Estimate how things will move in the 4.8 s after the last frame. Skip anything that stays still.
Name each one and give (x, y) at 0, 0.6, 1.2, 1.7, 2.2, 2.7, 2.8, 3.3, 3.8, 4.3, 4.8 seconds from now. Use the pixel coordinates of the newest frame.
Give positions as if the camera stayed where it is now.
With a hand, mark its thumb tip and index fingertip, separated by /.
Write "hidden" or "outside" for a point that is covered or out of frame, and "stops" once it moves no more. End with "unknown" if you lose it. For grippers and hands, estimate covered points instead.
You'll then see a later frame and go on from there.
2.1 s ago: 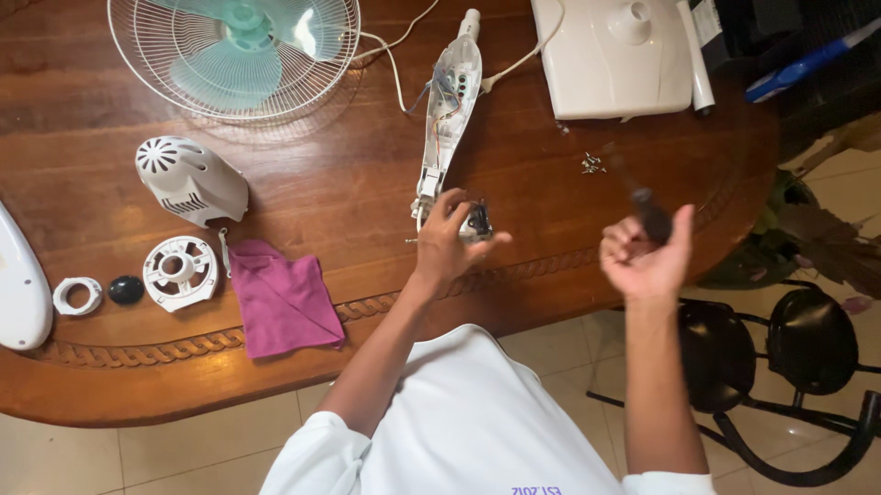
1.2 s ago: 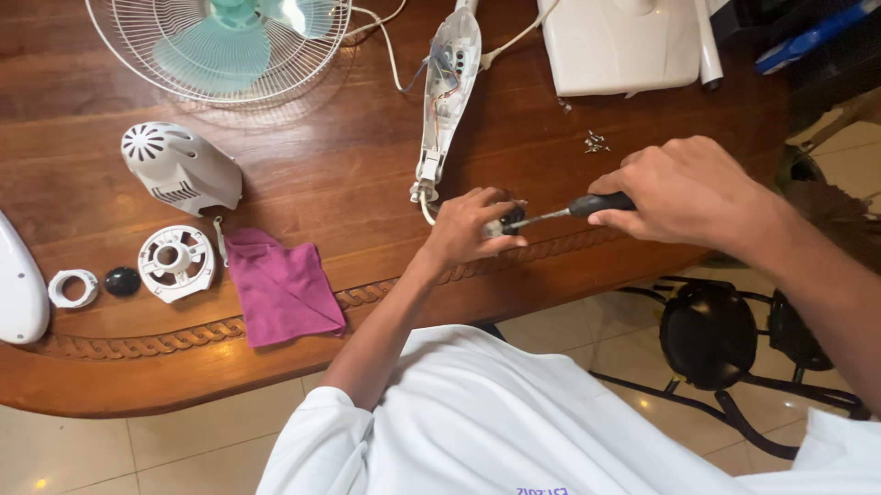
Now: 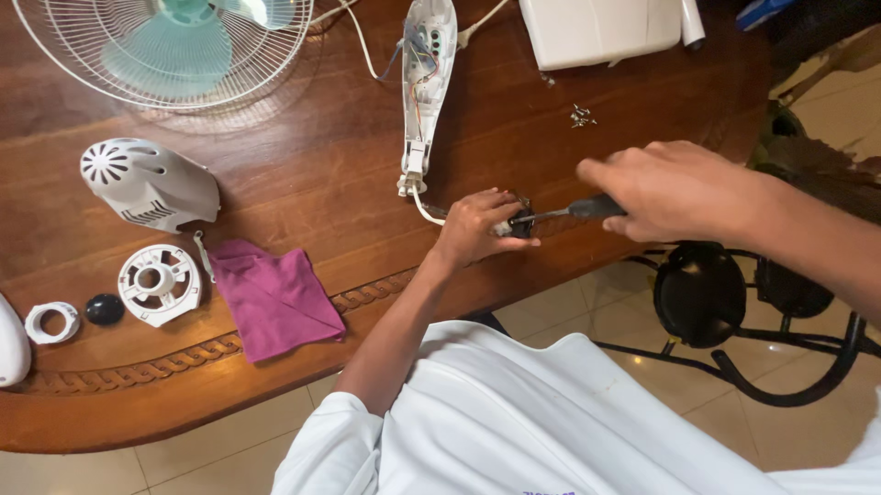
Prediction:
black-handled screwdriver: (575, 209) (574, 209) (582, 224) (594, 233) (599, 210) (615, 226) (608, 222) (595, 230) (550, 191) (546, 155) (546, 155)
metal fan motor: (507, 220) (509, 215) (519, 226) (523, 231) (495, 229) (426, 229) (424, 226) (371, 188) (371, 188) (371, 188) (384, 206)
left hand: (535, 243)/(521, 207) (535, 233)/(519, 202) (546, 242)/(529, 216) (550, 249)/(534, 221) (526, 244)/(511, 213) (435, 223)/(414, 208) (428, 224)/(399, 208) (364, 242)/(340, 248) (554, 217)/(549, 212) (494, 255)/(492, 253) (418, 212)/(371, 238)
right hand: (610, 221)/(603, 187) (591, 215)/(608, 200) (593, 237)/(630, 224) (605, 241)/(627, 219) (616, 235)/(630, 214) (631, 246)/(634, 243) (625, 240)/(626, 239) (614, 237)/(615, 245) (573, 205)/(572, 192) (590, 201)/(596, 179) (560, 237)/(553, 230)

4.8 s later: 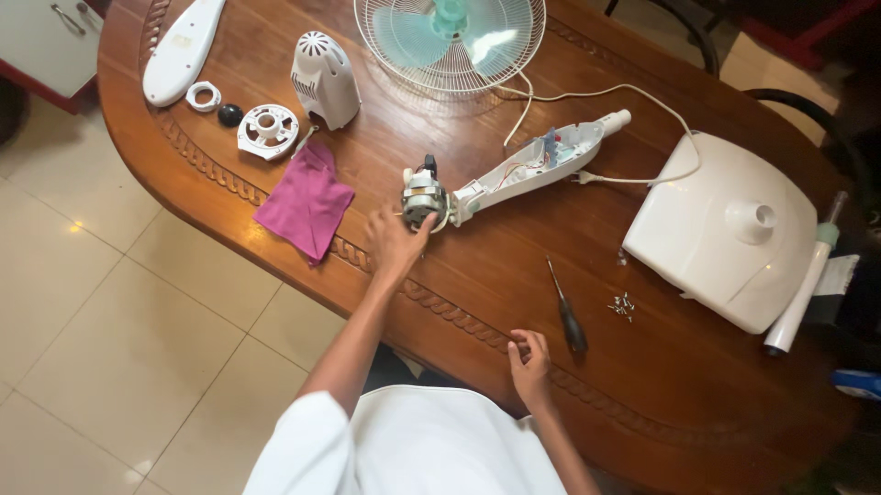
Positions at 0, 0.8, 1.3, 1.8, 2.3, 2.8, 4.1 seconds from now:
metal fan motor: (421, 198) (419, 172) (426, 178) (415, 199) (413, 206) (410, 207) (389, 216)
left hand: (433, 217)/(391, 204) (417, 169)/(416, 150) (400, 170)/(428, 138) (398, 184)/(409, 182) (415, 212)/(415, 199) (419, 218)/(414, 201) (397, 234)/(391, 207)
right hand: (510, 343)/(511, 334) (513, 342)/(511, 337) (452, 195)/(420, 192) (425, 224)/(439, 206) (411, 248)/(432, 207) (427, 240)/(426, 239) (501, 185)/(537, 209)

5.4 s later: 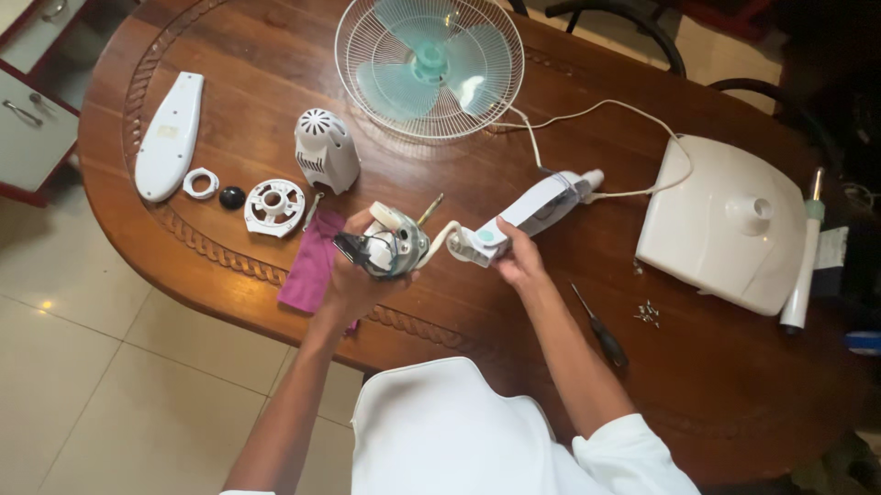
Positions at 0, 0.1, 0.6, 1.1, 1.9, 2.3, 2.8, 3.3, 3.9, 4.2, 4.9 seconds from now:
metal fan motor: (387, 247) (389, 255) (378, 289) (387, 305) (393, 315) (418, 301) (392, 266) stops
white fan column housing with wiring: (534, 213) (529, 214) (512, 217) (517, 220) (532, 210) (541, 204) (541, 203) (546, 200) (547, 228) (551, 224) (553, 222)
left hand: (419, 273)/(383, 214) (417, 281)/(385, 226) (402, 311)/(383, 285) (404, 317)/(382, 290) (412, 325)/(390, 305) (437, 314)/(418, 295) (401, 258)/(371, 245) (493, 272)/(489, 236) (432, 244)/(437, 236) (441, 234)/(442, 234) (463, 258)/(463, 222)
right hand: (503, 221)/(498, 220) (493, 225)/(490, 226) (489, 251)/(507, 238) (482, 256)/(477, 251) (498, 249)/(499, 243) (510, 243)/(511, 236) (509, 243)/(513, 238) (516, 243)/(514, 242) (493, 244)/(495, 239) stops

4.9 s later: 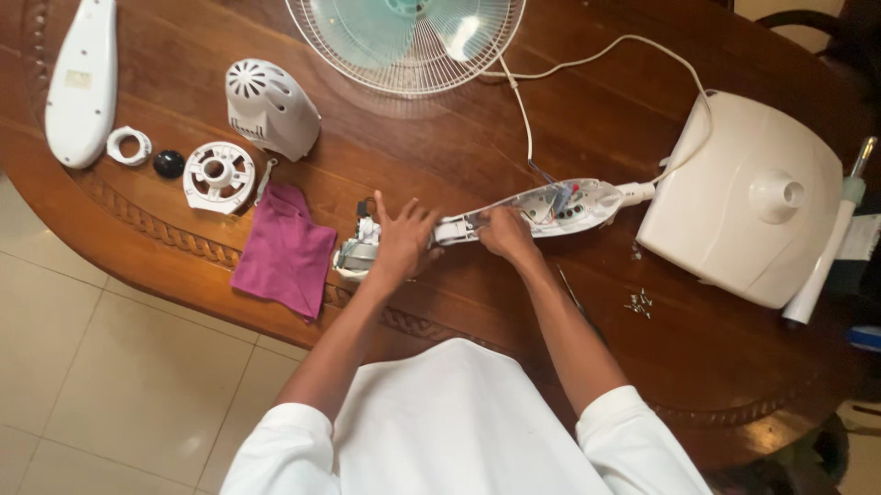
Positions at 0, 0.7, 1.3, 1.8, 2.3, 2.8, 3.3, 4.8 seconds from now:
metal fan motor: (359, 250) (367, 252) (362, 248) (364, 258) (368, 255) (357, 255) (354, 258) (359, 229)
white fan column housing with wiring: (542, 213) (530, 215) (522, 222) (522, 226) (525, 231) (500, 220) (516, 206) (510, 197)
left hand: (438, 252)/(438, 210) (373, 254)/(341, 242) (381, 270)/(346, 235) (378, 290)/(359, 245) (380, 256)/(364, 249) (367, 258)/(349, 239) (363, 261)/(345, 241) (243, 180)/(240, 181)
right hand: (482, 231)/(481, 224) (493, 231)/(495, 229) (492, 243)/(497, 241) (470, 270)/(489, 231) (462, 272)/(451, 238) (449, 261)/(441, 223) (454, 253)/(448, 214) (439, 316)/(441, 302)

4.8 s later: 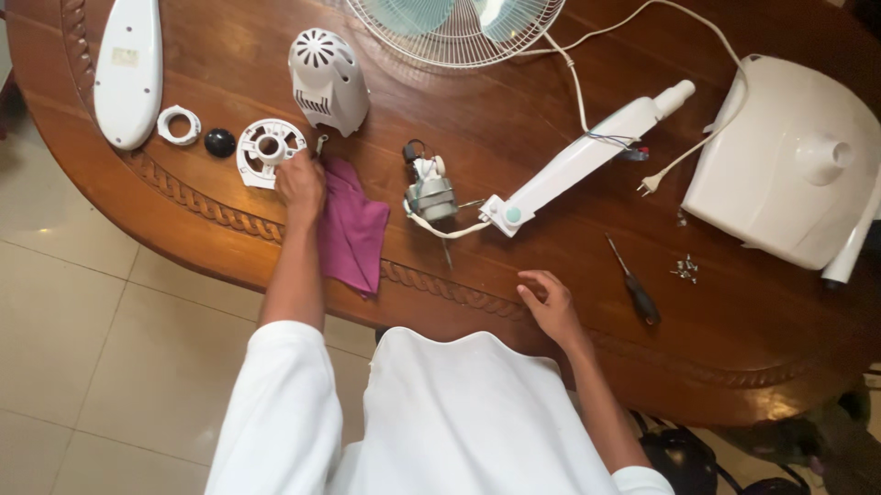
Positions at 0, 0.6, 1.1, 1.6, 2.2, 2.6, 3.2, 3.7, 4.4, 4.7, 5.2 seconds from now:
white fan column housing with wiring: (584, 157) (584, 157) (584, 157) (584, 157) (584, 157) (584, 157) (584, 157) (584, 157) (584, 157) (584, 157) (608, 165)
small metal link arm: (317, 151) (422, 226) (462, 251) (465, 260) (467, 267) (466, 268) (471, 276) (470, 276) (487, 278) (482, 274) (471, 257)
left hand: (312, 160)/(307, 161) (415, 214)/(416, 215) (449, 237)/(454, 240) (451, 250)/(456, 243) (463, 263)/(472, 256) (459, 264)/(471, 253) (466, 269)/(474, 259) (464, 270)/(472, 260) (468, 280)/(474, 277) (468, 285)/(474, 282) (461, 271)/(466, 269)
right hand: (521, 288)/(520, 274) (483, 266)/(481, 249) (484, 284)/(477, 265) (488, 289)/(483, 278) (480, 290)/(483, 288) (478, 294)/(485, 292) (481, 306)/(482, 294) (487, 304)/(482, 295) (509, 280)/(509, 270) (514, 264)/(520, 253) (520, 240)/(524, 191)

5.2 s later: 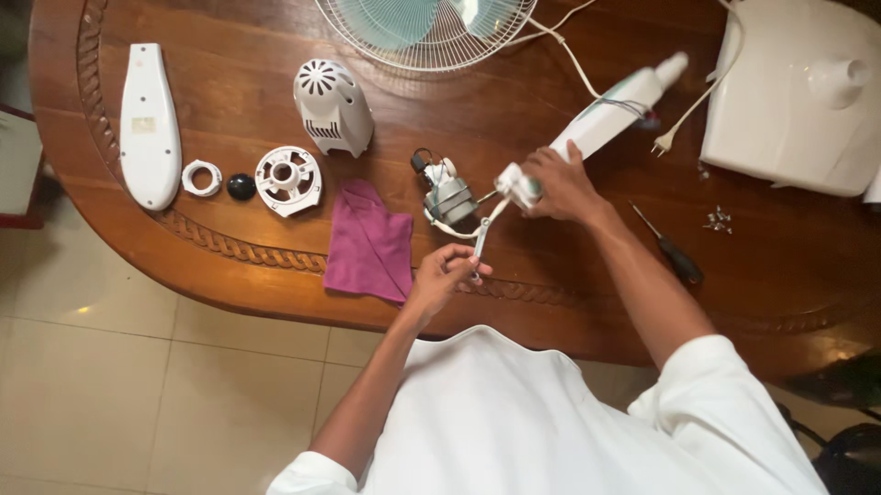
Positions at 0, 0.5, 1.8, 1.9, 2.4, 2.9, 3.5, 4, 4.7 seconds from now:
white fan column housing with wiring: (597, 127) (569, 139) (575, 139) (577, 139) (576, 144) (581, 136) (548, 132) stops
small metal link arm: (480, 243) (495, 208) (516, 211) (509, 219) (499, 247) (493, 250) (596, 277) (653, 274) (628, 287)
left hand: (473, 257)/(478, 255) (489, 217)/(494, 212) (506, 221)/(510, 208) (500, 219)/(502, 209) (506, 238)/(500, 242) (491, 253)/(499, 262) (602, 272)/(604, 276) (657, 270)/(661, 268) (630, 282)/(632, 281)
right hand: (526, 219)/(520, 170) (519, 214)/(529, 152) (524, 211)/(534, 151) (524, 213)/(535, 152) (513, 227)/(519, 166) (500, 230)/(508, 181) (626, 288)/(626, 281) (703, 245)/(711, 243) (688, 219)/(696, 222)

